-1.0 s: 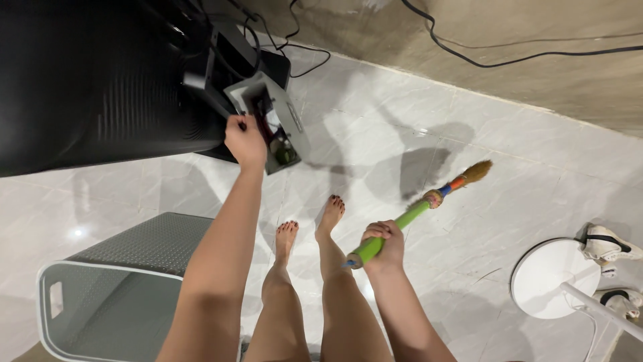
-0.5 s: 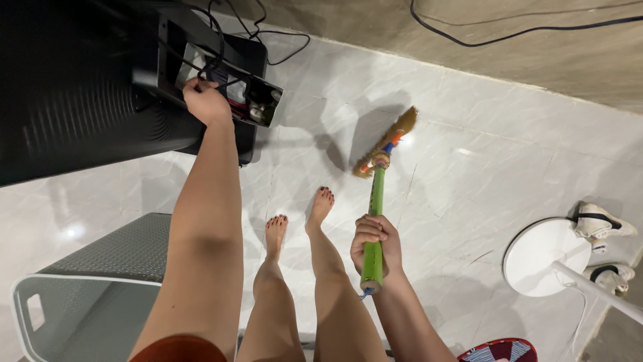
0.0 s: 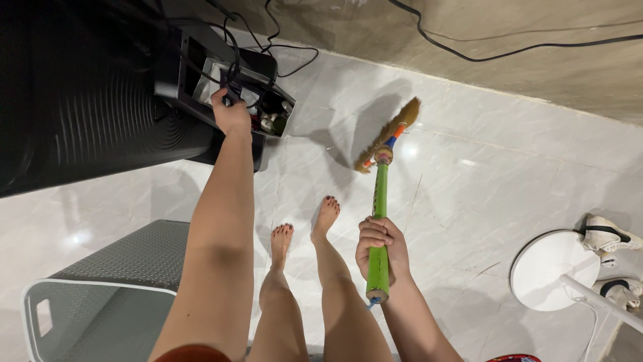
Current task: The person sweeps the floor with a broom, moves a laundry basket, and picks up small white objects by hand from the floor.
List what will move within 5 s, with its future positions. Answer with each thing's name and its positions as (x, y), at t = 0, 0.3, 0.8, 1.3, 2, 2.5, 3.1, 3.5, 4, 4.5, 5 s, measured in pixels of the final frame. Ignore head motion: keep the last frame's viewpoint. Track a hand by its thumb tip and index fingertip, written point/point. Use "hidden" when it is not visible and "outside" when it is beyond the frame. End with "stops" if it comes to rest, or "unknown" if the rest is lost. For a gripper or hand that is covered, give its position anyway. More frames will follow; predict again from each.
straw broom with green handle: (382, 179) (354, 171) (407, 179) (394, 157) (439, 242) (482, 344) outside outside outside outside (443, 343)
gray paper bag with items: (247, 101) (248, 97) (244, 96) (256, 110) stops
left hand: (242, 105)/(226, 90) (249, 114)/(231, 98) (290, 152)/(288, 130) (303, 173)/(303, 149) (283, 239)/(295, 218) (312, 281)/(324, 261) (356, 311)/(366, 296) (370, 334)/(378, 323) (356, 320)/(365, 304) (342, 316)/(350, 297) (390, 334)/(400, 317)
right hand: (374, 218)/(380, 225) (346, 234)/(348, 237) (388, 231)/(383, 230) (395, 208)/(385, 204) (365, 274)/(364, 257) (446, 354)/(442, 353) outside outside outside outside (405, 350)/(404, 346)

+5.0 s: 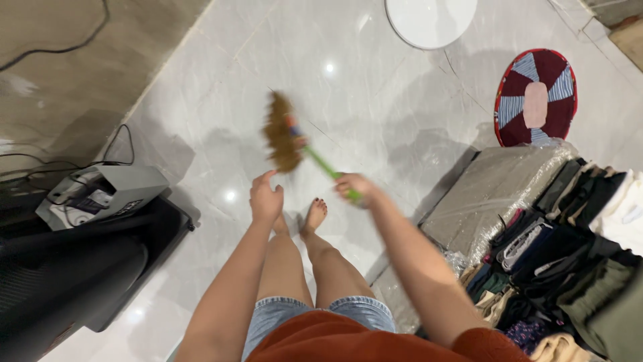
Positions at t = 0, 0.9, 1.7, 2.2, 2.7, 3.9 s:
straw broom with green handle: (307, 149) (162, 67) (369, 26) outside outside (111, 125)
left hand: (278, 188)/(273, 173) (182, 107)/(174, 91) (156, 71)/(152, 58) (146, 50)/(133, 39) (143, 71)/(129, 65) (211, 318)/(209, 313)
right hand: (338, 181)/(338, 181) (207, 100)/(209, 99) (349, 46)/(347, 43) outside outside (237, 231)/(228, 220)

